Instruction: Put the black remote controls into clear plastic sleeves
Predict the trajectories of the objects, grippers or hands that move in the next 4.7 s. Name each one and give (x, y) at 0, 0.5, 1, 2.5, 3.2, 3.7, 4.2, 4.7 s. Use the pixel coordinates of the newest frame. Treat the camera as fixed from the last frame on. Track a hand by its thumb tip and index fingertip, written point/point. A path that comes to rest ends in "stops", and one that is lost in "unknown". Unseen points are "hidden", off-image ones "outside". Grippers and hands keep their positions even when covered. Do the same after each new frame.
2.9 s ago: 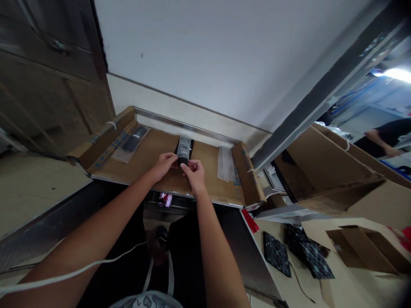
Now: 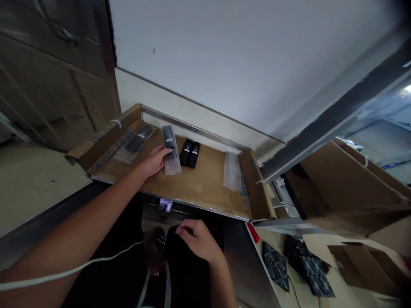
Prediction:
black remote control: (170, 144) (171, 146) (163, 150) (149, 141) stops
clear plastic sleeve: (171, 151) (173, 153) (165, 155) (145, 146) stops
black remote control: (194, 154) (194, 154) (194, 154) (194, 154) (204, 155) (223, 166) (232, 174) (199, 173)
clear plastic sleeve: (229, 170) (229, 170) (229, 170) (229, 170) (229, 170) (229, 170) (232, 165) (196, 156)
left hand: (172, 151)/(171, 149) (178, 158)/(174, 152) (170, 149)/(167, 148) (167, 194)/(167, 190) (140, 207)/(140, 204) (182, 152)/(178, 156) (179, 152)/(175, 157) (182, 153)/(178, 164)
right hand: (182, 224)/(178, 230) (178, 170)/(179, 172) (180, 173)/(180, 169) (201, 164)/(200, 164) (198, 162)/(204, 163) (222, 175)/(224, 172) (232, 184)/(236, 181) (196, 176)/(197, 170)

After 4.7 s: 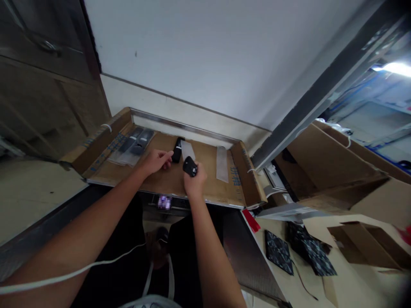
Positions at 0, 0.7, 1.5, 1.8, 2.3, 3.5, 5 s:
black remote control: (191, 168) (190, 161) (182, 155) (184, 154) (178, 153) (167, 210) hidden
clear plastic sleeve: (187, 152) (161, 152) (157, 148) (159, 148) (160, 151) (161, 148) (164, 149)
left hand: (173, 151)/(171, 161) (160, 147)/(159, 148) (154, 146)/(155, 146) (160, 147)/(161, 148) (162, 144)/(170, 146) (165, 141)/(168, 143) (167, 143)/(171, 143)
right hand: (189, 171)/(189, 165) (178, 166)/(179, 171) (167, 164)/(173, 165) (168, 161)/(174, 162) (162, 166)/(168, 165) (167, 215)/(166, 206) (173, 203)/(174, 198)

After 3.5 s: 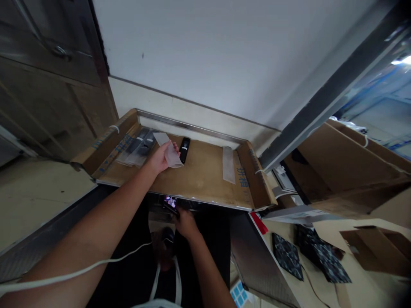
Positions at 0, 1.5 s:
right hand: (173, 216)/(172, 207) (179, 204)/(180, 199)

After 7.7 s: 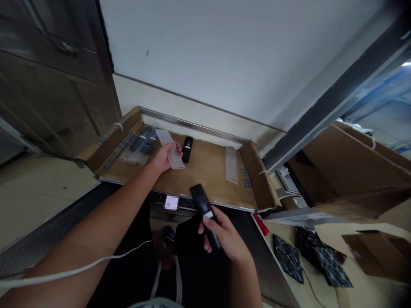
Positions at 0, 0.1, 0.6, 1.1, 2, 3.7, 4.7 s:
black remote control: (205, 216) (206, 203) (185, 191) (183, 186) (175, 164) (173, 154) (174, 151)
clear plastic sleeve: (171, 149) (170, 150) (168, 149) (167, 147) (169, 142) stops
right hand: (202, 217)/(201, 217) (201, 202)/(202, 205) (183, 189)/(184, 191) (180, 185)/(181, 187) (175, 154)/(181, 156) (174, 161)/(182, 162) (178, 201)/(179, 202)

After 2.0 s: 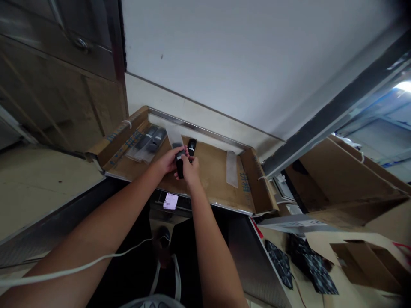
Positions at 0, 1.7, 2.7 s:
black remote control: (180, 164) (179, 155) (179, 152)
right hand: (181, 154)/(186, 156) (181, 162)/(187, 163) (178, 201)/(178, 202)

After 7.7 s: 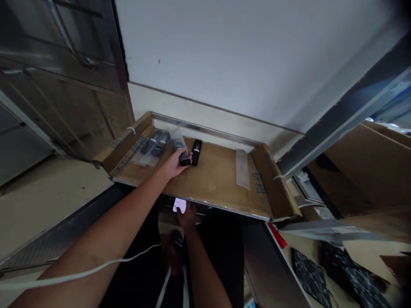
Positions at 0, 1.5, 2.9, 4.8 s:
right hand: (179, 207)/(186, 200) (177, 210)/(182, 199) (189, 203)/(191, 202) (187, 205)/(188, 207)

